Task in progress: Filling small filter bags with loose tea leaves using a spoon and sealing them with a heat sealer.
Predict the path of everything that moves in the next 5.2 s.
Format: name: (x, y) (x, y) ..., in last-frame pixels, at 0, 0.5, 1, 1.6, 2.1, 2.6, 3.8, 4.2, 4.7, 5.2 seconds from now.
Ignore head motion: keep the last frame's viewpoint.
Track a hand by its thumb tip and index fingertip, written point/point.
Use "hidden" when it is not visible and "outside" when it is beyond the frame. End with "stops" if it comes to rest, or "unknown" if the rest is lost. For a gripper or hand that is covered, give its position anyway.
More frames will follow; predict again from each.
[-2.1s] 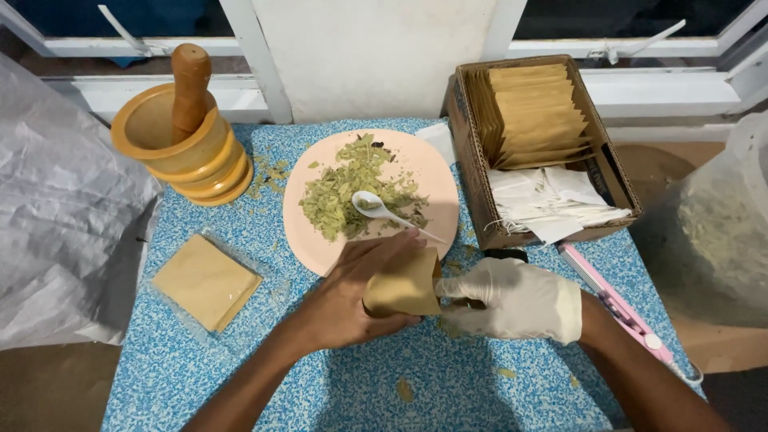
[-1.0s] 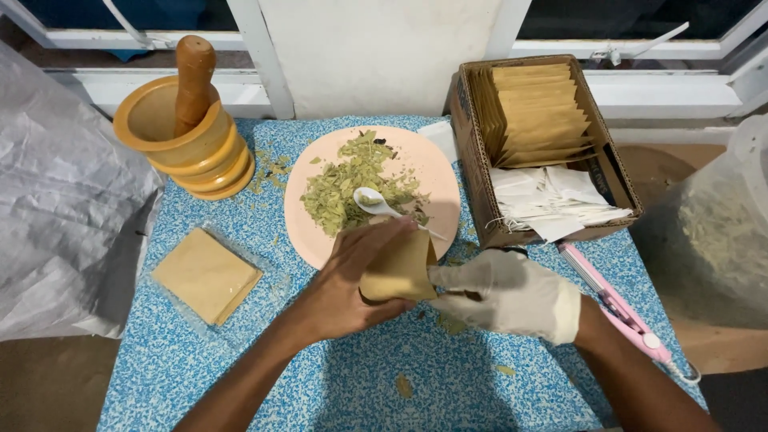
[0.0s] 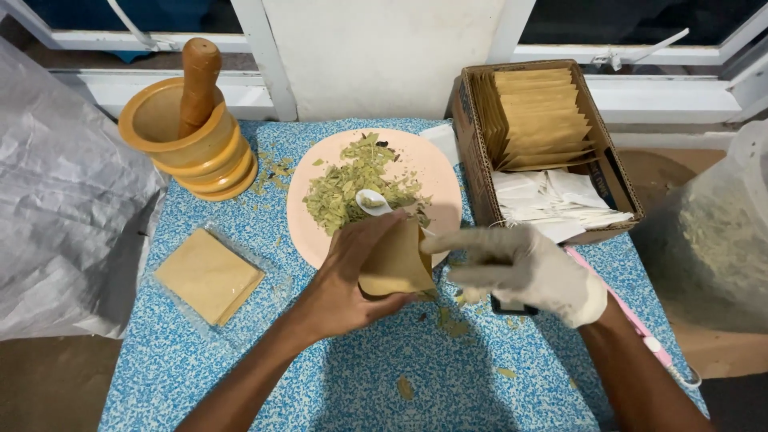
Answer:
brown paper pouch: (395, 259) (390, 241) (399, 256) (401, 268) (402, 282) (405, 284) (402, 281) (403, 279) (405, 270) (404, 266)
left hand: (409, 305)/(396, 219) (406, 283)/(376, 202) (395, 263)/(375, 222) (396, 263)/(377, 220) (400, 266)/(381, 219) (399, 262)/(381, 218) (388, 250)/(371, 202) (391, 251)/(376, 207) (395, 254)/(396, 246) (394, 252)/(388, 249)
right hand: (453, 276)/(427, 246) (389, 270)/(395, 211) (408, 249)/(397, 230) (387, 271)/(391, 247) (390, 269)/(394, 246) (400, 263)/(401, 255) (412, 257)/(412, 250) (401, 252)/(406, 244) (421, 249)/(418, 242) (409, 246)/(411, 239)

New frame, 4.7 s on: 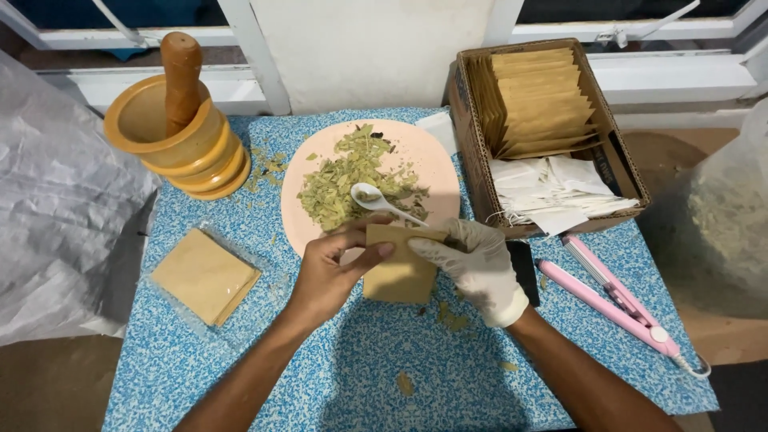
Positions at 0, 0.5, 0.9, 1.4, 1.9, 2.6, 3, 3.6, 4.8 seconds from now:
brown paper pouch: (402, 264) (401, 260) (400, 255) (400, 255) (395, 251) (394, 246) (392, 247) (396, 249) (399, 264)
pink heat sealer: (613, 300) (613, 300) (613, 300) (613, 300) (613, 300) (610, 295) (609, 298) (552, 285) (441, 240)
left hand: (391, 248)/(392, 240) (390, 246)/(384, 244) (385, 244)/(383, 239) (384, 243)/(385, 237) (384, 240)/(385, 238) (375, 239)/(381, 224) (375, 237)/(380, 227) (379, 240)/(384, 232) (391, 252)/(391, 246)
right hand: (418, 243)/(416, 235) (406, 239)/(408, 232) (401, 236)/(404, 228) (406, 235)/(408, 230) (419, 264)/(423, 251) (564, 300)/(615, 244) (572, 301)/(604, 258) (513, 303)/(531, 240) (419, 263)/(434, 227)

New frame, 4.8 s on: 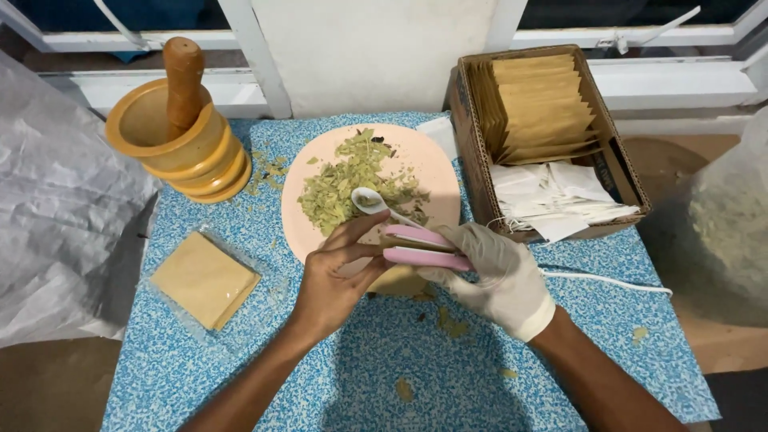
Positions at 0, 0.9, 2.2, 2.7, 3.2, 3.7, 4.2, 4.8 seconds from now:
left hand: (391, 259)/(392, 253) (397, 261)/(399, 252) (395, 261)/(398, 252) (396, 261)/(399, 252) (398, 263)/(396, 255) (398, 275)/(399, 258) (407, 285)/(401, 262) (410, 281)/(403, 272)

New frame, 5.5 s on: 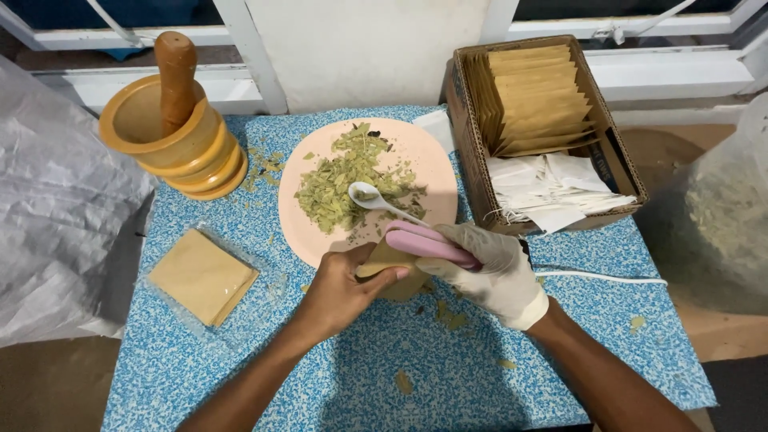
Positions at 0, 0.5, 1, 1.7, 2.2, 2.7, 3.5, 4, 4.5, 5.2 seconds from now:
left hand: (407, 273)/(400, 263) (405, 279)/(396, 270) (404, 281)/(400, 273) (406, 279)/(401, 271) (402, 281)/(392, 281) (403, 283)/(397, 276) (407, 272)/(396, 262) (407, 287)/(401, 271) (402, 283)/(392, 273) (403, 296)/(393, 282)

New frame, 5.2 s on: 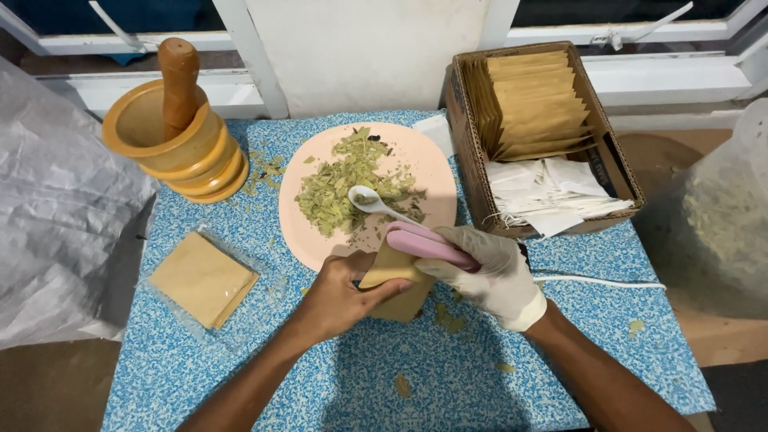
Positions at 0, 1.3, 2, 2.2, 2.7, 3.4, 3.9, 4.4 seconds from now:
brown paper pouch: (398, 276) (397, 274) (397, 278) (397, 280) (397, 258) (396, 258) (406, 253) (505, 132)
pink heat sealer: (445, 250) (447, 251) (440, 255) (441, 253) (546, 296) (603, 297) (605, 295) (592, 291)
left hand: (400, 299)/(390, 285) (402, 287)/(391, 272) (398, 264)/(397, 263) (391, 260)/(394, 262) (384, 257)/(388, 247) (381, 254)/(385, 243) (393, 249)/(399, 244) (500, 117)/(494, 137)
right hand: (412, 266)/(421, 239) (414, 268)/(421, 239) (412, 272)/(420, 245) (418, 271)/(424, 239) (514, 331)/(497, 256) (565, 313)/(567, 255) (577, 298)/(600, 247) (530, 175)/(573, 84)

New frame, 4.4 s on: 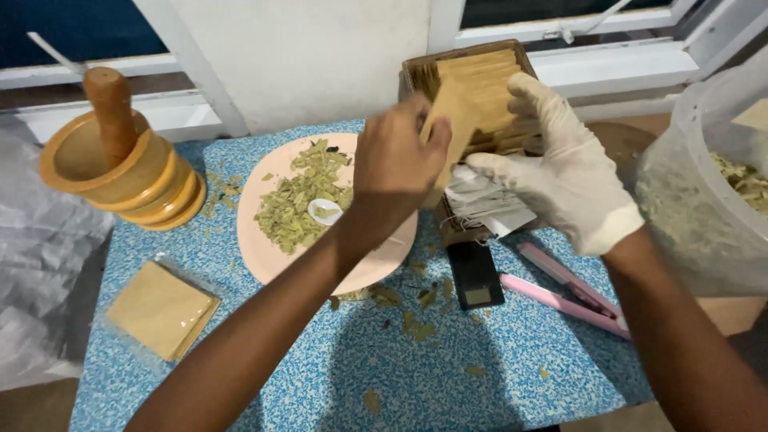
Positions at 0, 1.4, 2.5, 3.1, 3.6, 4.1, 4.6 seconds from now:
brown paper pouch: (448, 134) (477, 63) (470, 53) (465, 53) (466, 52) (461, 61) (444, 64)
left hand: (440, 120)/(438, 140) (450, 108)/(435, 90) (444, 120)/(435, 97) (431, 121)/(435, 97) (430, 126)/(432, 116) (435, 129)/(437, 108) (435, 132)/(432, 103)
right hand: (471, 177)/(505, 82) (469, 98)/(484, 71) (476, 95)/(479, 60) (470, 95)/(472, 62) (469, 93)/(475, 63) (466, 99)/(469, 66) (451, 104)/(464, 70)

